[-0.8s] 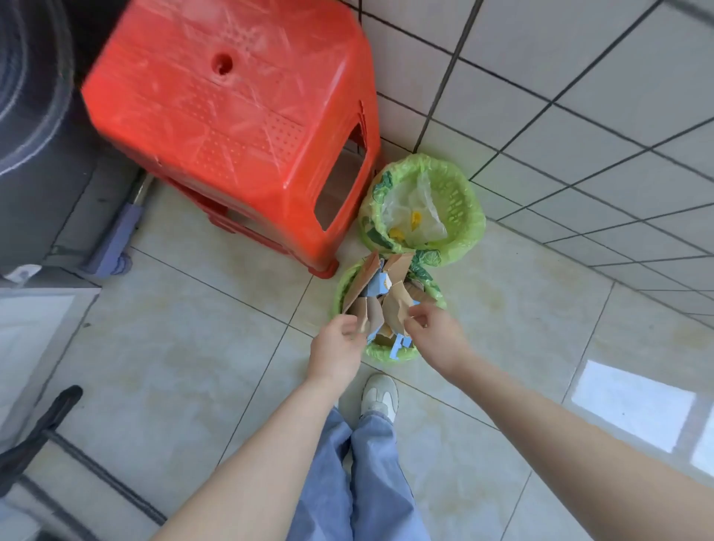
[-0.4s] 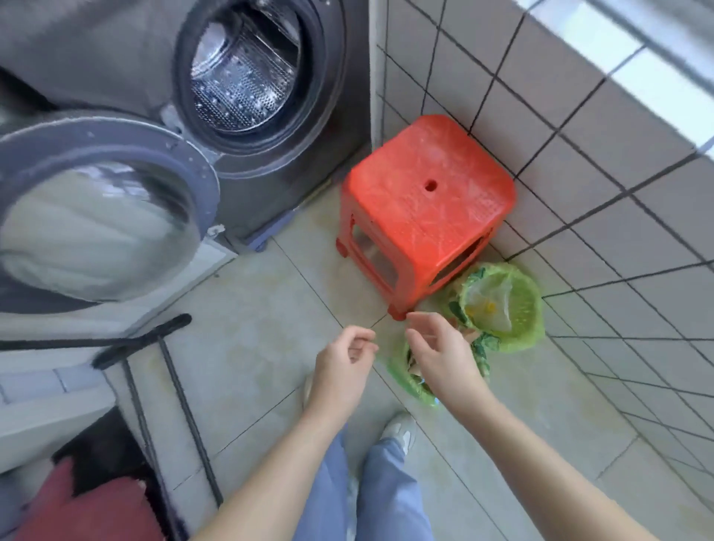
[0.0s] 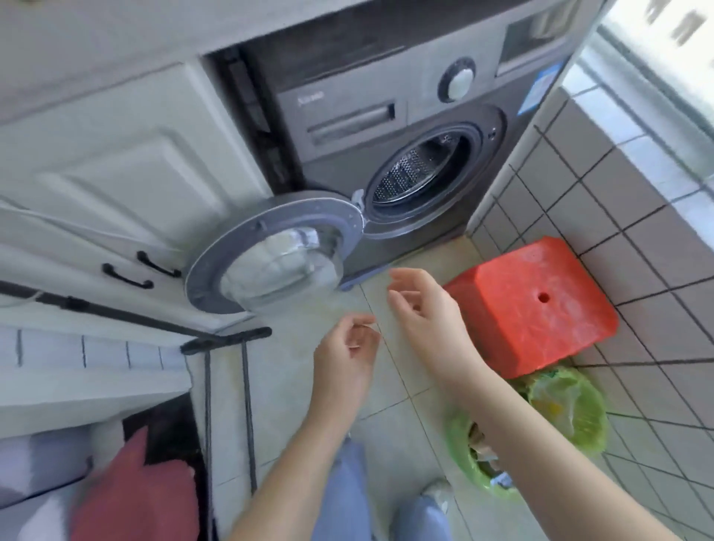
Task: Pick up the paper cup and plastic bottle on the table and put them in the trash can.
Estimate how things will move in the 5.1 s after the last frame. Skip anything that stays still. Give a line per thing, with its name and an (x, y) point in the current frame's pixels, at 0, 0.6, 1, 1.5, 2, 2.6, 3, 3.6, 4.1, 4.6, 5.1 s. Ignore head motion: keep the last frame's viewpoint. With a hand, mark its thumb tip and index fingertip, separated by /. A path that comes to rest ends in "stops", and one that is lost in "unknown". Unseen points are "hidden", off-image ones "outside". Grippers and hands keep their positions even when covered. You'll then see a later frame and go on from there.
clear plastic cup with lid and white straw: hidden outside outside outside outside outside (381, 60) (629, 434) (660, 427) (593, 406) (566, 391)
clear plastic bottle with red and white label: hidden outside outside outside outside outside (483, 182) outside outside (597, 470) (572, 421)
left hand: (371, 334)/(381, 323) (71, 151)/(67, 127) outside outside outside outside (379, 124)/(390, 10) (678, 532)/(658, 407) (687, 471)/(677, 403) (600, 431)/(604, 391) (568, 412)/(571, 377)
right hand: (395, 293)/(389, 272) (122, 74)/(125, 51) outside outside outside outside (419, 142)/(545, 102) outside outside (631, 470)/(631, 489) (580, 420)/(592, 429)

